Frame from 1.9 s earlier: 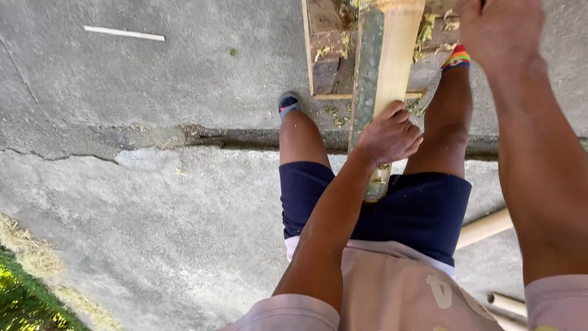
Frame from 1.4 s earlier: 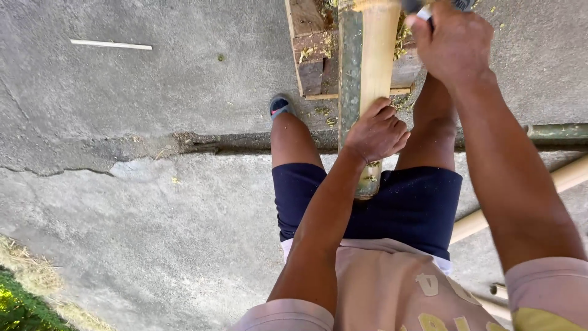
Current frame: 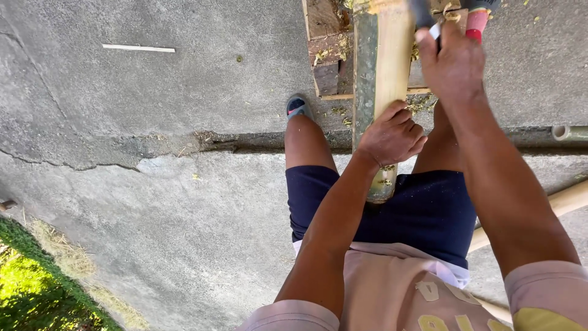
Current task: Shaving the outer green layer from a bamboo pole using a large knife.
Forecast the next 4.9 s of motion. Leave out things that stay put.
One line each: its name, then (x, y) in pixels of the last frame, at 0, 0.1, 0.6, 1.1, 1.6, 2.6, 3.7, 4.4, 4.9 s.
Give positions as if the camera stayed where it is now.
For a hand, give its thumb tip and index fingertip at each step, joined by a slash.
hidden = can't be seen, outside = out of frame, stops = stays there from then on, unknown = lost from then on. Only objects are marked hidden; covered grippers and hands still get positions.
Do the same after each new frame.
large knife: (421, 13) (392, 31) (386, 27) (382, 58) (391, 38) (391, 63) (384, 56) (380, 57) (387, 53)
partly shaved thick bamboo pole: (381, 63) (381, 67) (375, 69) (378, 82) stops
left hand: (426, 137)/(406, 138) (426, 139)/(406, 138) (421, 147)/(402, 145) (331, 74)/(323, 40) (333, 31)/(312, 38) (330, 49)/(320, 57) (333, 24)/(325, 27) (336, 15)/(329, 14) (342, 10)/(334, 7)
right hand: (427, 37)/(438, 41) (415, 54)/(433, 59) (418, 61)/(442, 65) (452, 61)/(459, 52) (440, 26)/(479, 39) (467, 44)/(481, 67) (442, 73)/(451, 84) (420, 92)/(435, 89) (425, 90)/(442, 91)

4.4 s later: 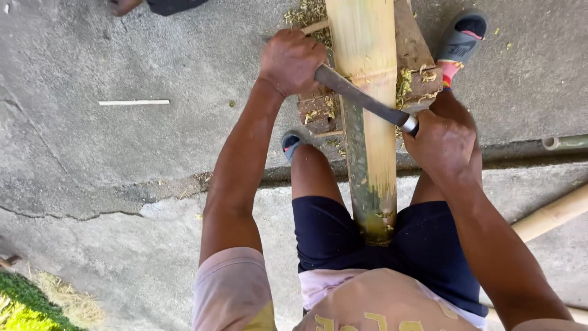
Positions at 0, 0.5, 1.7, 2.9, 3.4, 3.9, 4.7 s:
large knife: (363, 99) (370, 95) (377, 77) (378, 77) (381, 107) (383, 114) (379, 96)
left hand: (317, 66)/(311, 66) (322, 62)/(314, 61) (335, 75)/(307, 67) (352, 74)/(321, 55) (347, 113)/(322, 91) (346, 122)/(316, 102) (345, 114)/(311, 95)
right hand: (406, 127)/(420, 124) (411, 124)/(428, 124) (391, 84)/(418, 89) (394, 89)/(415, 100) (408, 114)/(419, 114) (410, 99)/(416, 101) (412, 96)/(409, 89)

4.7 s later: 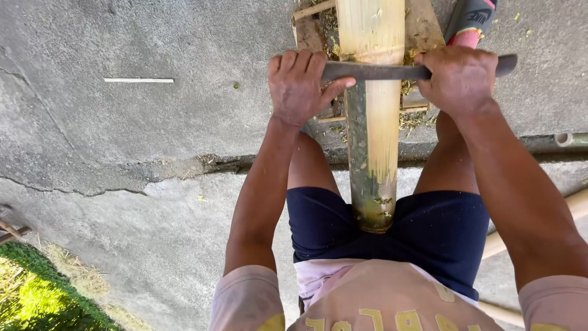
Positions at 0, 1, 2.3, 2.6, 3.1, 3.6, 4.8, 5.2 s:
large knife: (390, 72) (387, 63) (388, 76) (386, 68) (396, 105) (411, 113) (418, 50) (417, 112)
left hand: (354, 87)/(320, 68) (345, 81)/(316, 59) (349, 85)/(314, 66) (344, 79)/(311, 61) (350, 121)/(323, 106) (364, 127)/(326, 95) (363, 67)/(323, 25) (367, 119)/(330, 77)
right hand: (425, 74)/(422, 67) (420, 69)/(416, 61) (419, 62)/(418, 60) (415, 53)/(413, 52) (422, 89)/(434, 96) (444, 108)/(454, 107) (465, 41)/(472, 34) (451, 100)/(462, 101)

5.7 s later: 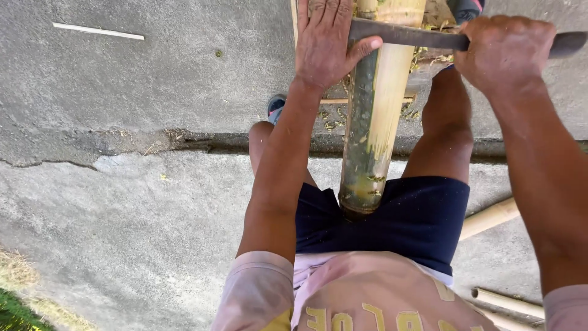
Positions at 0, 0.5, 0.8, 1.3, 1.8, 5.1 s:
large knife: (427, 38) (425, 32) (413, 88) (405, 129) (418, 16) (409, 13)
left hand: (381, 44)/outside (377, 35)/outside (370, 96)/(335, 51) (366, 131)/(339, 93) (374, 24)/(347, 9) unknown
right hand: (475, 38)/(477, 41) (465, 39)/(464, 33) (445, 90)/(453, 94) (416, 141)/(430, 126) (434, 27)/(460, 29) (416, 41)/(428, 64)

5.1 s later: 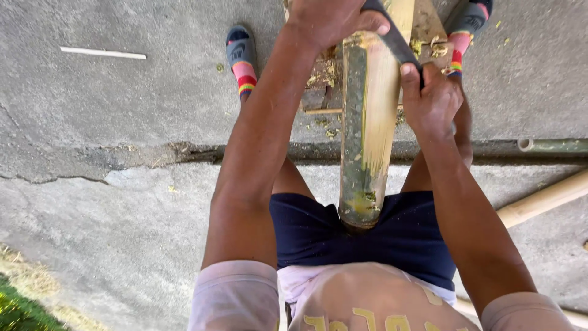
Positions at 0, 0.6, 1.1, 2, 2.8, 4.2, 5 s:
large knife: (398, 44) (401, 101) (400, 77) (403, 82) (399, 90) (399, 71) (396, 59)
right hand: (405, 72)/(419, 91) (430, 85)/(445, 97) (445, 72)/(447, 82) (445, 78)/(445, 86) (441, 79)/(442, 91) (411, 103)/(419, 105) (407, 86)/(421, 96)

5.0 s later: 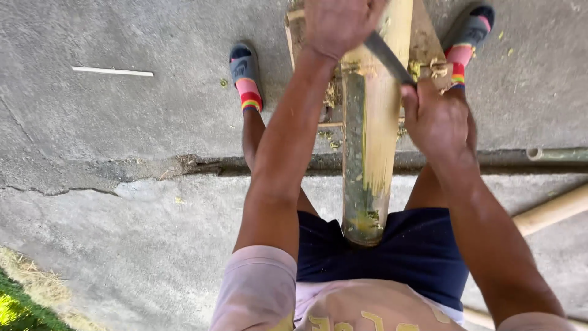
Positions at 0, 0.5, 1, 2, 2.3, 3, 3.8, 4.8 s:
large knife: (390, 61) (385, 62) (386, 75) (383, 47) (351, 66) (375, 60) (383, 126) (392, 72)
partly shaved thick bamboo pole: (371, 112) (371, 112) (371, 112) (370, 115) (368, 117) (365, 107) (363, 106) (377, 93)
left hand: outside/(360, 7) outside (374, 11)/(353, 28) (347, 128)/(368, 128) (348, 144)/(365, 144) (349, 127)/(329, 115) (326, 108)/(316, 121) (413, 156)/(391, 136)
right hand: (402, 87)/(417, 97) (400, 85)/(415, 94) (399, 94)/(414, 102) (376, 89)/(406, 72) (364, 108)/(402, 76) (392, 95)/(407, 72) (415, 117)/(430, 118) (408, 88)/(447, 88)

